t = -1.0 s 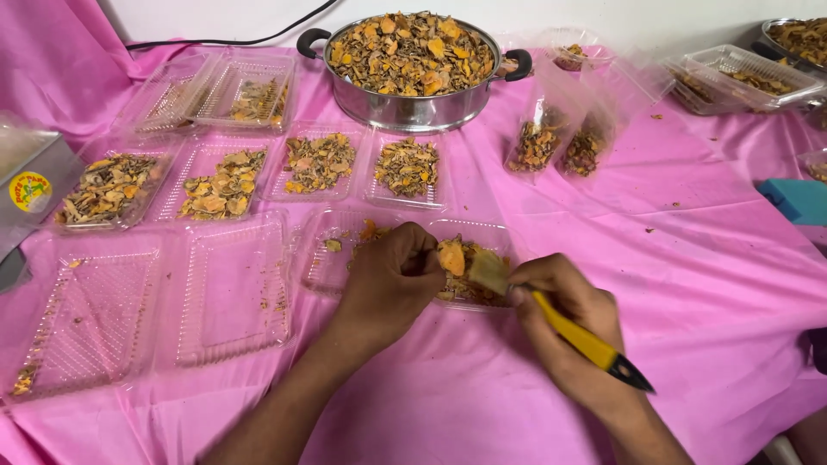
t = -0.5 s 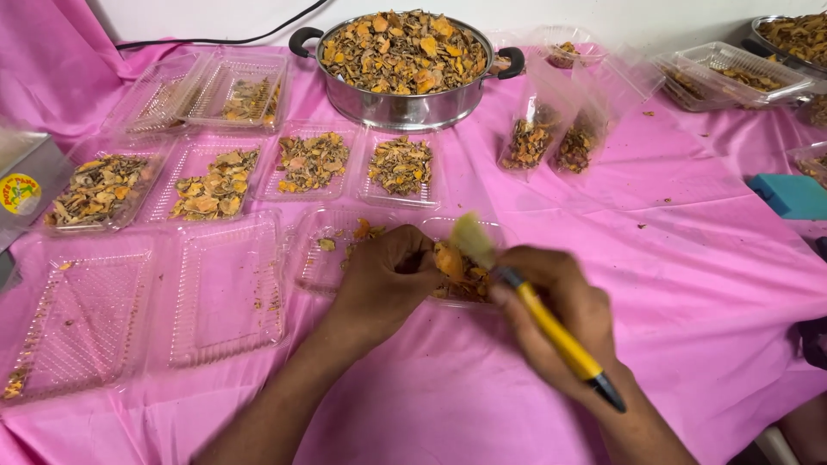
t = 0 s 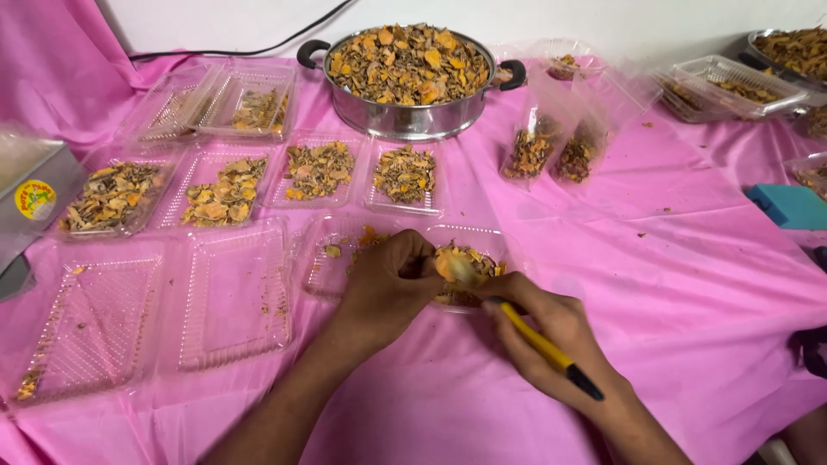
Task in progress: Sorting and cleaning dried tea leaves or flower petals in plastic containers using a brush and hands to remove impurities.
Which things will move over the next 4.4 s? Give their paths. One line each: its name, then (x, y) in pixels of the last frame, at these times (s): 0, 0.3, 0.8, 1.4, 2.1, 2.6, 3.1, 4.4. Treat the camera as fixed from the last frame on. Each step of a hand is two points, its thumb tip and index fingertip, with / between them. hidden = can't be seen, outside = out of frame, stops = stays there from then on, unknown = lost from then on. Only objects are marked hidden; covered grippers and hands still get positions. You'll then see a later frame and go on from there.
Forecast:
yellow-handled brush: (519, 323) (519, 316) (508, 281) (514, 301) (580, 304) (505, 324) (535, 341) (553, 304)
large dried orange slice: (447, 265) (449, 266) (457, 268) (463, 262) (451, 268) (445, 259) (437, 250) hidden
left hand: (429, 281)/(417, 277) (433, 285)/(419, 279) (441, 281)/(442, 278) (448, 269)/(455, 278) (431, 284)/(418, 281) (430, 278)/(411, 276) (420, 268)/(397, 271) (397, 256)/(388, 254)
right hand: (486, 312)/(475, 290) (499, 296)/(496, 275) (469, 256)/(455, 245) (478, 282)/(471, 285) (548, 307)/(543, 264) (496, 300)/(477, 282) (509, 321)/(489, 309) (533, 277)/(515, 264)

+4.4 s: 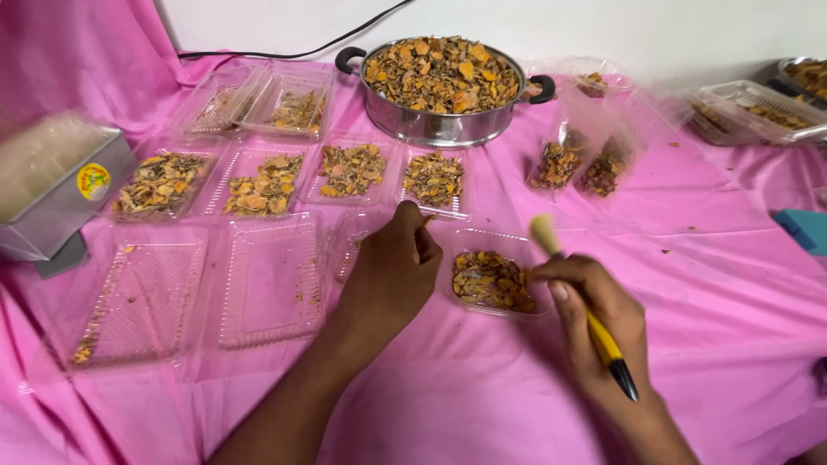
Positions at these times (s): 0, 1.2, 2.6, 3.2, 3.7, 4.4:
yellow-handled brush: (584, 310) (521, 252) (560, 291) (541, 340) (566, 313) (550, 296)
left hand: (431, 256)/(424, 254) (442, 270)/(434, 264) (485, 258)/(493, 271) (478, 263)/(480, 273) (470, 260)/(471, 273) (481, 273)/(494, 277)
right hand: (566, 283)/(547, 270) (514, 287)/(492, 270) (518, 284)/(509, 262) (533, 303)/(527, 289) (548, 276)/(536, 263) (502, 283)/(498, 285)

